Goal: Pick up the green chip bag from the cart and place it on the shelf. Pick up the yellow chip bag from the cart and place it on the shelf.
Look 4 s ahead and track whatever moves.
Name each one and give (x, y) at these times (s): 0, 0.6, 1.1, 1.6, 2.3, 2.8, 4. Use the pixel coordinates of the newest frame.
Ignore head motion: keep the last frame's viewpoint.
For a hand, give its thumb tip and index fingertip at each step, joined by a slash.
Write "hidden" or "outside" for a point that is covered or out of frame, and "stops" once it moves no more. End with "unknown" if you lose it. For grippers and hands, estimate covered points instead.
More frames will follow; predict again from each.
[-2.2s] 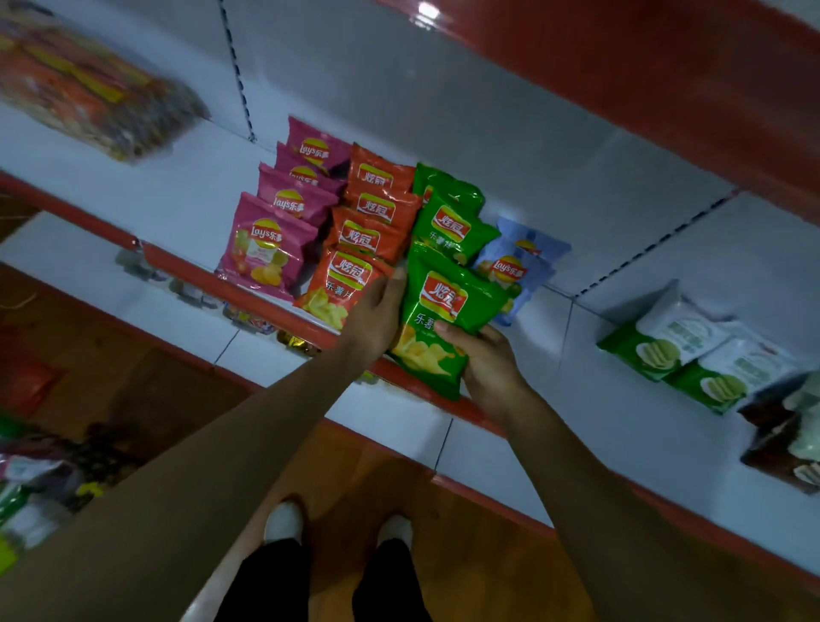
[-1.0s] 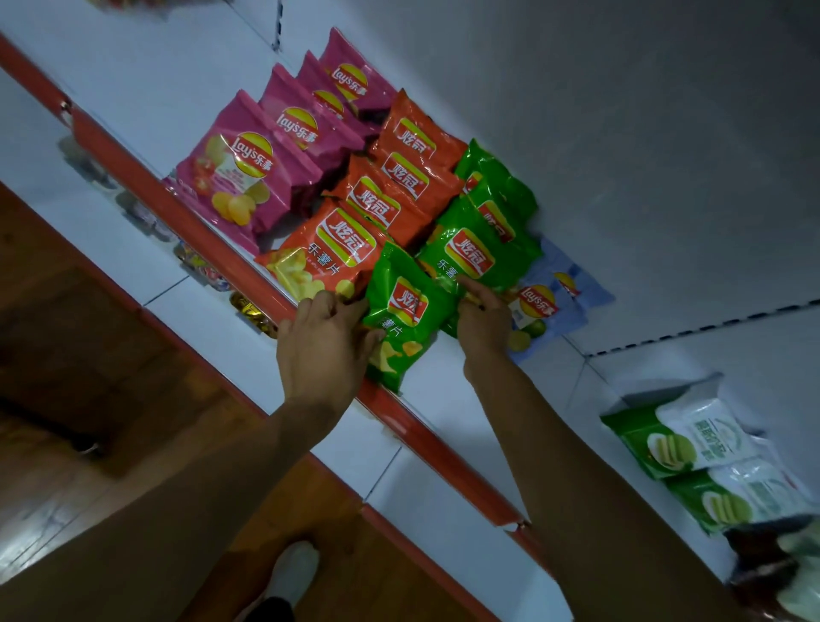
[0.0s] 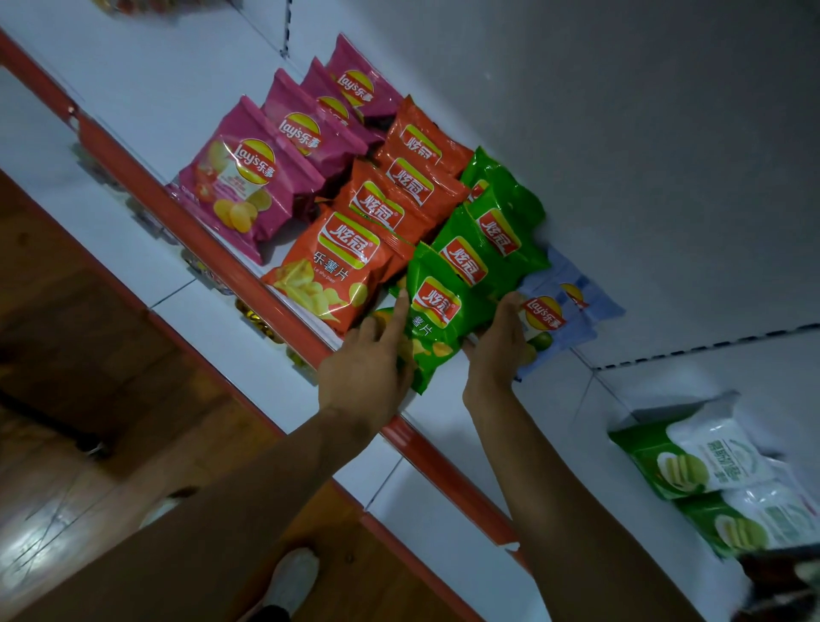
left hand: (420, 349)/(399, 279) (431, 344)/(416, 271) (377, 345)/(381, 282) outside unknown
right hand: (507, 297)/(490, 291) (472, 298)/(482, 301) (449, 298)/(498, 280) outside/(45, 373) unknown

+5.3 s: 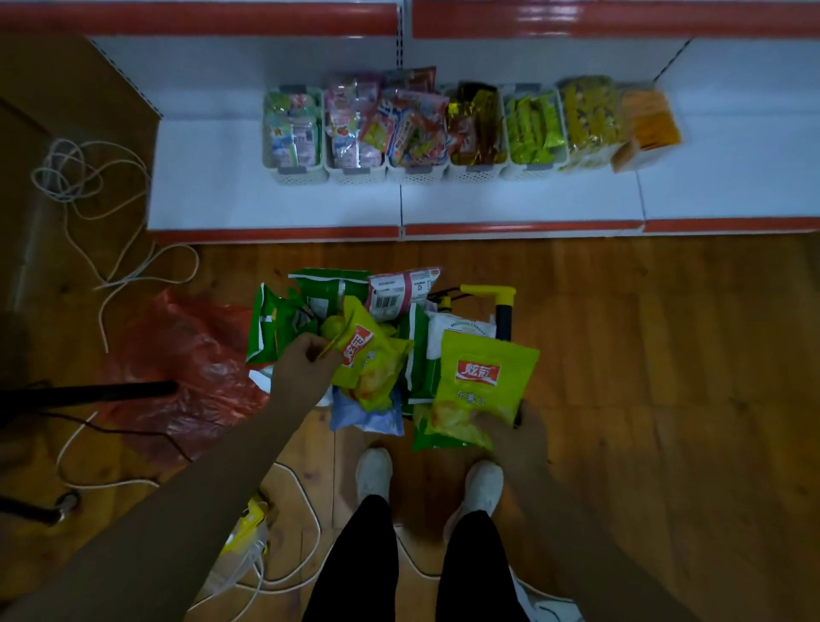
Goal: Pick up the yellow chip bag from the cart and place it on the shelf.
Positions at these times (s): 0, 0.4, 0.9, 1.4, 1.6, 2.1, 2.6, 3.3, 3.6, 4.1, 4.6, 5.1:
yellow chip bag: (365, 355) (379, 313) (476, 219) outside outside outside hidden hidden hidden hidden hidden hidden
yellow chip bag: (477, 389) (469, 324) (607, 259) outside outside outside hidden hidden hidden hidden hidden hidden
left hand: (340, 353)/(326, 362) (405, 302)/(413, 291) (546, 172)/(527, 218) outside outside outside unknown
right hand: (471, 410)/(482, 394) (475, 355)/(480, 332) (617, 299)/(621, 257) outside outside outside unknown

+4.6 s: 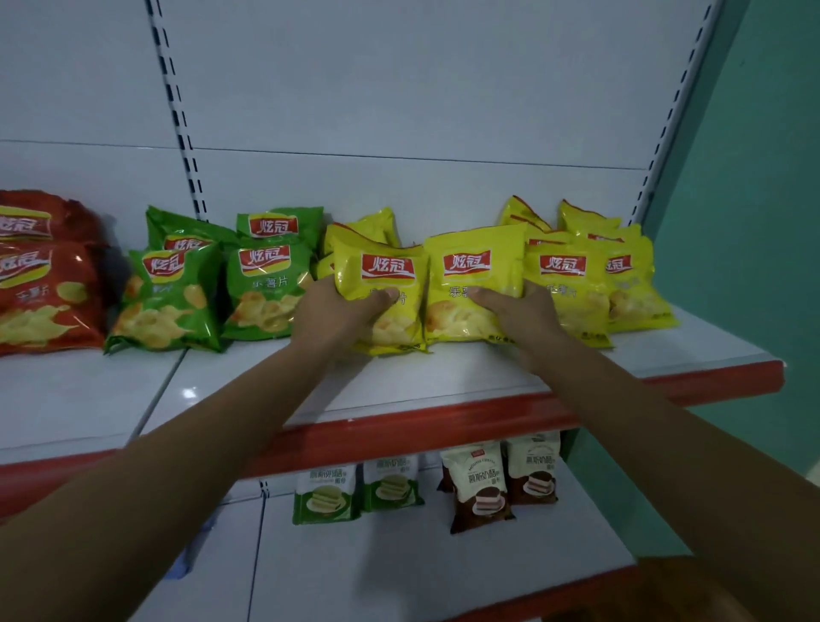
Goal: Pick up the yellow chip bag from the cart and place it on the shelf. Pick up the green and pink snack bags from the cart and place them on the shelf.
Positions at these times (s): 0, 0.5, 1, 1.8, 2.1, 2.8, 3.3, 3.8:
yellow chip bag: (381, 298) (401, 286) (403, 290) (408, 294) (408, 294) hidden hidden hidden
left hand: (395, 288)/(382, 286) (401, 289)/(393, 291) (406, 294)/(395, 268) (421, 283)/(397, 255) (347, 241)/(306, 212) unknown
right hand: (467, 288)/(479, 279) (463, 283)/(514, 221) (469, 307)/(453, 284) (464, 272)/(452, 255) (443, 209)/(436, 189) unknown

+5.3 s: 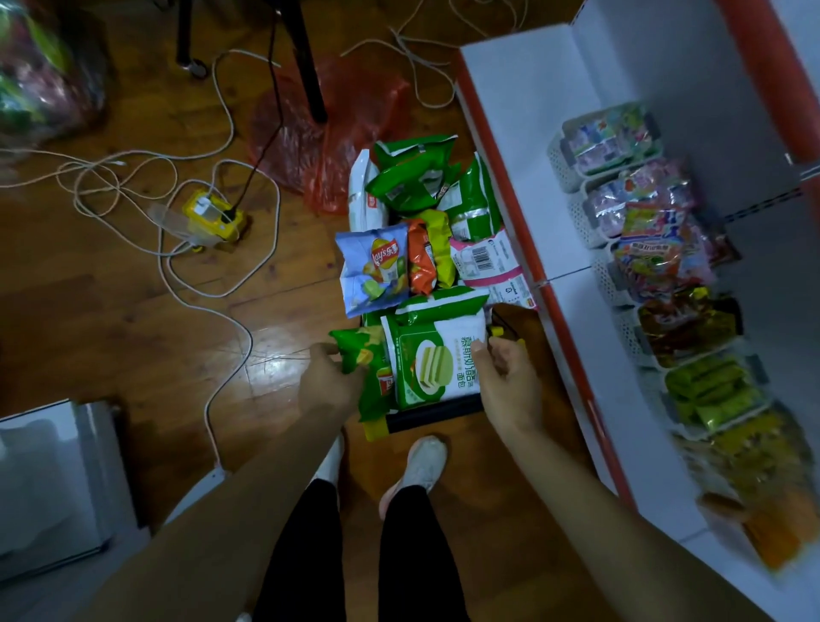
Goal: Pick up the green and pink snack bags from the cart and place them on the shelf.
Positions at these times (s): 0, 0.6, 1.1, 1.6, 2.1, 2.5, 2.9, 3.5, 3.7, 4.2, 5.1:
green chip bag: (365, 369) (346, 352) (378, 335) (384, 340) (376, 327) (389, 301) (469, 304) outside hidden hidden hidden
green chip bag: (413, 180) (413, 180) (413, 180) (403, 184) (423, 141) (544, 233) (606, 331) outside outside hidden hidden
left hand: (366, 362)/(337, 351) (325, 327)/(317, 315) (378, 320)/(349, 312) (388, 332)/(371, 319) (376, 319)/(359, 300) (390, 269)/(355, 249) (477, 235)/(430, 188) outside outside unknown
right hand: (475, 343)/(480, 341) (451, 330)/(460, 329) (404, 256)/(414, 254) (427, 181)/(410, 145) (443, 147)/(452, 149) (577, 263)/(594, 266) (596, 485)/(619, 309) outside outside unknown

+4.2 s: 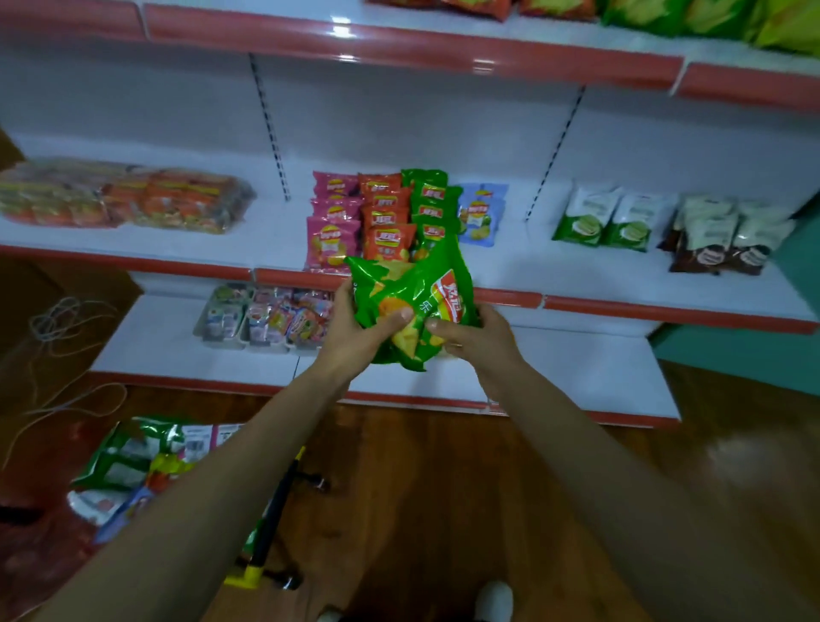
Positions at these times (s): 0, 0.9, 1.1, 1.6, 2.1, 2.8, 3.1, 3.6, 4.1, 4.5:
green chip bag: (374, 301) (524, 318) (495, 294) (451, 227) (440, 235) (423, 317) (434, 301) (433, 301) (434, 299) (449, 264)
green chip bag: (427, 305) (580, 285) (569, 285) (487, 249) (485, 239) (455, 240) (441, 248) stops
left hand: (410, 311)/(371, 279) (541, 285)/(499, 281) (488, 274)/(474, 273) (455, 213)/(457, 222) (454, 218)/(448, 215) (415, 307)/(415, 306) (428, 298)/(426, 298) (427, 297)/(423, 298) (427, 296)/(426, 297) (439, 258)/(435, 259)
right hand: (426, 322)/(442, 306) (586, 279)/(570, 274) (578, 273)/(549, 275) (496, 238)/(484, 236) (485, 222)/(474, 224) (465, 229)/(465, 234) (442, 234)/(449, 239) (455, 229)/(455, 241) (454, 242)/(457, 244) (489, 222)/(492, 235)

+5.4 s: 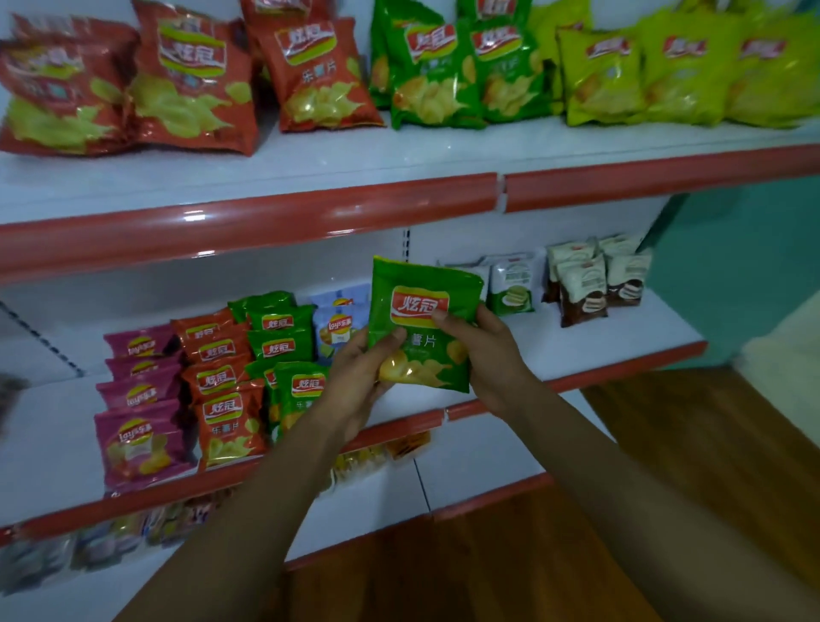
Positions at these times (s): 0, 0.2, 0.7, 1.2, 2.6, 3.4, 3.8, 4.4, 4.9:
green chip bag: (423, 324) (479, 331) (691, 259) (665, 44) (556, 73) hidden hidden hidden hidden
left hand: (406, 333)/(411, 319) (474, 336)/(467, 316) (689, 262)/(643, 251) (615, 50)/(630, 63) (494, 42)/(485, 50) (210, 470)/(73, 463) unknown
right hand: (430, 316)/(431, 299) (492, 322)/(491, 303) (708, 250)/(678, 226) (658, 42)/(661, 18) outside (271, 370)/(203, 307) outside outside outside

